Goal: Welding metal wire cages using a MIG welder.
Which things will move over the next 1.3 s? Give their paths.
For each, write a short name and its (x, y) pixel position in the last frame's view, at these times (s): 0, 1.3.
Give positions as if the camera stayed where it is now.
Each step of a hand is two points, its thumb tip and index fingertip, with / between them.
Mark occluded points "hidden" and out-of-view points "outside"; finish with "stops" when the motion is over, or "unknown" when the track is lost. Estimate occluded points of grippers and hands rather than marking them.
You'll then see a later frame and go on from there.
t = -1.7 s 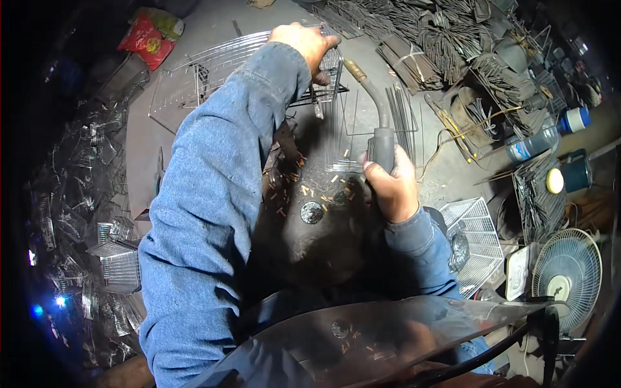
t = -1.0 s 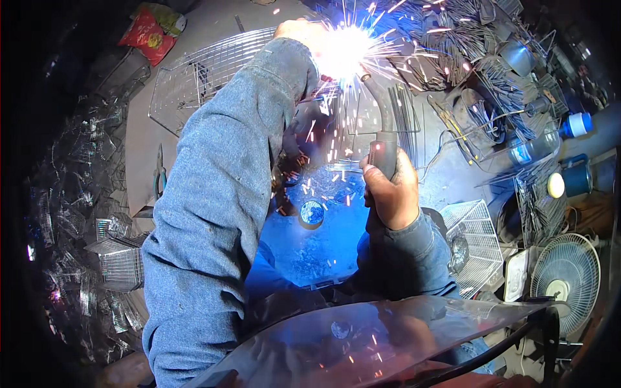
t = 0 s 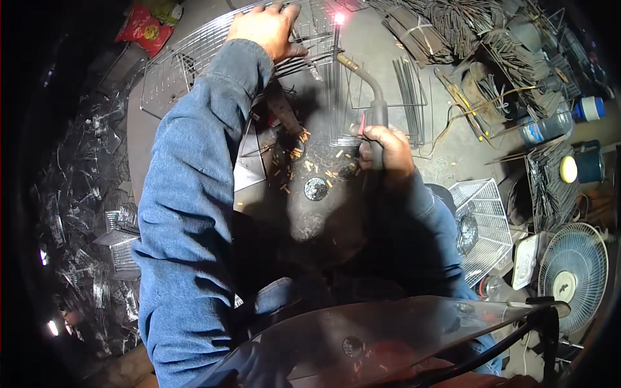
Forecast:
MIG welding torch: (378, 109) (363, 118)
right hand: (375, 126)/(364, 130) (353, 144)/(357, 140)

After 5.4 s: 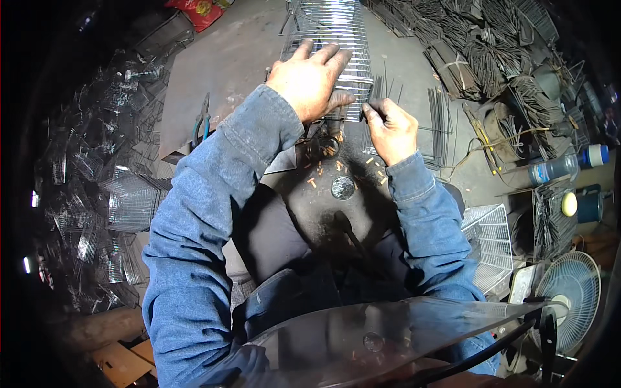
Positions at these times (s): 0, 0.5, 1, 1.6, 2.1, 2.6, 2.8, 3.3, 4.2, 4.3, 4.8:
MIG welding torch: (356, 244) (356, 244) (389, 214) (429, 168) (425, 163) (422, 165) (435, 166) (402, 180) (394, 187) stops
long wire cage: (328, 50) (329, 52) (326, 57) (329, 55) (329, 54) (327, 56) (327, 65) (334, 70) (339, 69) stops
small wire mesh end panel: (343, 99) (335, 99) (322, 99) (320, 100) (320, 100) (316, 101) stops
left hand: (346, 95)/(346, 51) (335, 95)/(338, 49) (321, 92)/(323, 49) (317, 96)/(321, 53) (316, 95)/(319, 53) (315, 94)/(319, 53) (315, 92)/(318, 51) (308, 94)/(313, 52) (308, 95)/(317, 48) (306, 97)/(310, 50) (310, 97)/(316, 50)
right hand: (370, 107)/(373, 106) (353, 183)/(365, 174) (396, 236)/(393, 196) (426, 201)/(419, 186) (422, 197)/(411, 176) (416, 200)/(408, 180) (429, 196)/(419, 180) (401, 205)/(389, 195) (387, 218)/(385, 198) (389, 218)/(383, 201) (393, 217)/(388, 198)

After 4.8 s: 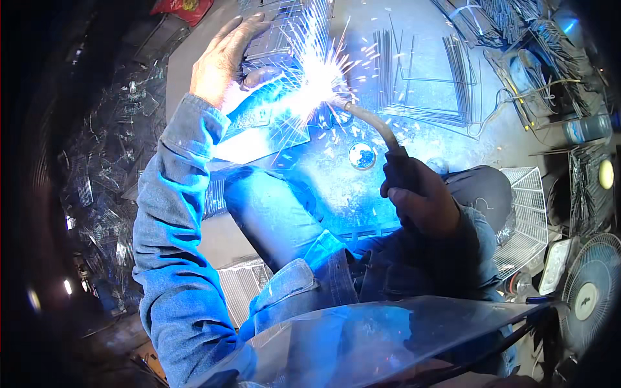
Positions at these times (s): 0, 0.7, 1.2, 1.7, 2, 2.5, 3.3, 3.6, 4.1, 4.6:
MIG welding torch: (398, 158) (390, 163) (499, 66) (466, 58) (460, 68) (457, 64) (470, 77) (465, 86) (464, 84) (469, 84)
long wire cage: (289, 39) (284, 43) (305, 12) outside outside outside (307, 2) stops
small wire mesh end panel: (286, 80) (277, 84) (343, 47) outside outside stops
left hand: (278, 74)/(269, 23) (266, 79)/(257, 30) (340, 21)/outside (359, 7)/outside (359, 6)/outside (372, 9)/outside (361, 4)/outside (363, 9)/outside (363, 6)/outside (359, 5)/outside
right hand: (397, 196)/(391, 172) (389, 196)/(388, 177) (489, 87)/(476, 83) (452, 89)/(448, 84) (447, 108)/(449, 92) (444, 102)/(447, 87) (456, 109)/(455, 99) (452, 118)/(453, 109) (450, 117)/(452, 108) (458, 115)/(456, 106)

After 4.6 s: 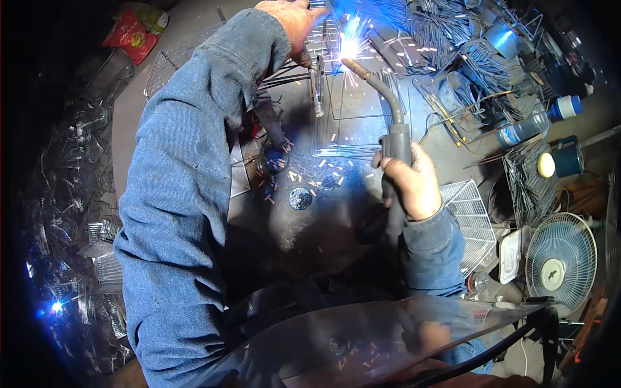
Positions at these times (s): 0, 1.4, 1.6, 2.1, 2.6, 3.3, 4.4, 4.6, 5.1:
MIG welding torch: (399, 134) (336, 178) (322, 191) (323, 253) (281, 303) stops
long wire cage: hidden hidden hidden (104, 277) (64, 171) (225, 47) (201, 97) stops
right hand: (390, 160)/(388, 151) (351, 154)/(349, 151) (344, 163)/(349, 161) (338, 248)/(339, 243) (299, 136)/(298, 109) outside (289, 115)/(303, 99) (336, 76)/(351, 59) (357, 62)/(376, 46)

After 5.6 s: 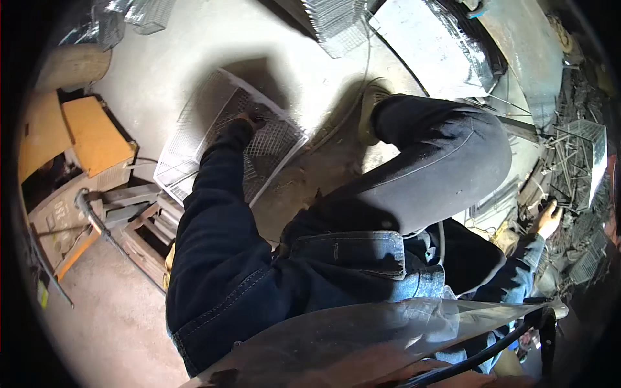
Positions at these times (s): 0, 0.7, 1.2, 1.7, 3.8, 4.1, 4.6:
MIG welding torch: (482, 261) (482, 261) (482, 261) hidden (535, 261) (533, 251) (533, 245)
long wire cage: (584, 167) (584, 167) (599, 178) (579, 154) (581, 150) stops
small wire mesh end panel: (270, 134) (475, 101) (560, 169) (557, 169) (565, 171) stops
left hand: (267, 124)/(257, 114) (488, 53)/(493, 32) (594, 212)/(607, 183) (561, 183)/(588, 180) (563, 169)/(589, 168) (569, 175)/(588, 166) (569, 169)/(588, 168)
right hand: (556, 200)/(561, 207) (507, 201)/(539, 185) (552, 192)/(550, 185) (545, 177)/(541, 173) (530, 275)/(530, 263) (529, 265)/(528, 256) (528, 260)/(528, 250)

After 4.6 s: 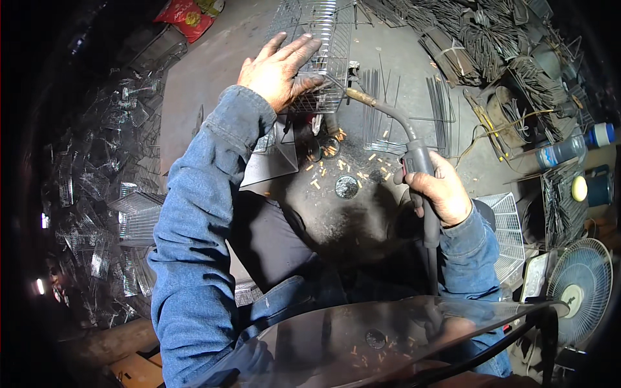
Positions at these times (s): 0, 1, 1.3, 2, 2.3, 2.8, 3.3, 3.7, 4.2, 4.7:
MIG welding torch: (416, 149) (425, 158) (425, 157) (446, 150) (451, 147) (424, 150) (424, 151) (468, 116) (463, 84) (445, 76)
long wire cage: (312, 50) (317, 51) (316, 51) (317, 47) (316, 46) (313, 46) (315, 46) (312, 40) (297, 36) (294, 41)
small wire mesh end panel: (318, 96) (320, 97) (321, 97) (324, 93) (330, 90) (327, 91) (330, 92) (346, 83) (380, 41) (380, 39)
left hand: (317, 83)/(319, 43) (320, 83)/(312, 44) (316, 81)/(313, 42) (324, 88)/(322, 39) (314, 79)/(315, 47) (316, 79)/(317, 48) (321, 82)/(316, 48) (340, 76)/(328, 44) (373, 44)/(392, 17) (376, 37)/(386, 13)
right hand: (414, 178)/(409, 168) (416, 191)/(412, 174) (416, 192)/(413, 177) (441, 181)/(431, 164) (437, 182)/(435, 155) (416, 184)/(416, 165) (416, 183)/(414, 162) (459, 142)/(455, 129) (442, 109)/(439, 104) (420, 103)/(421, 100)

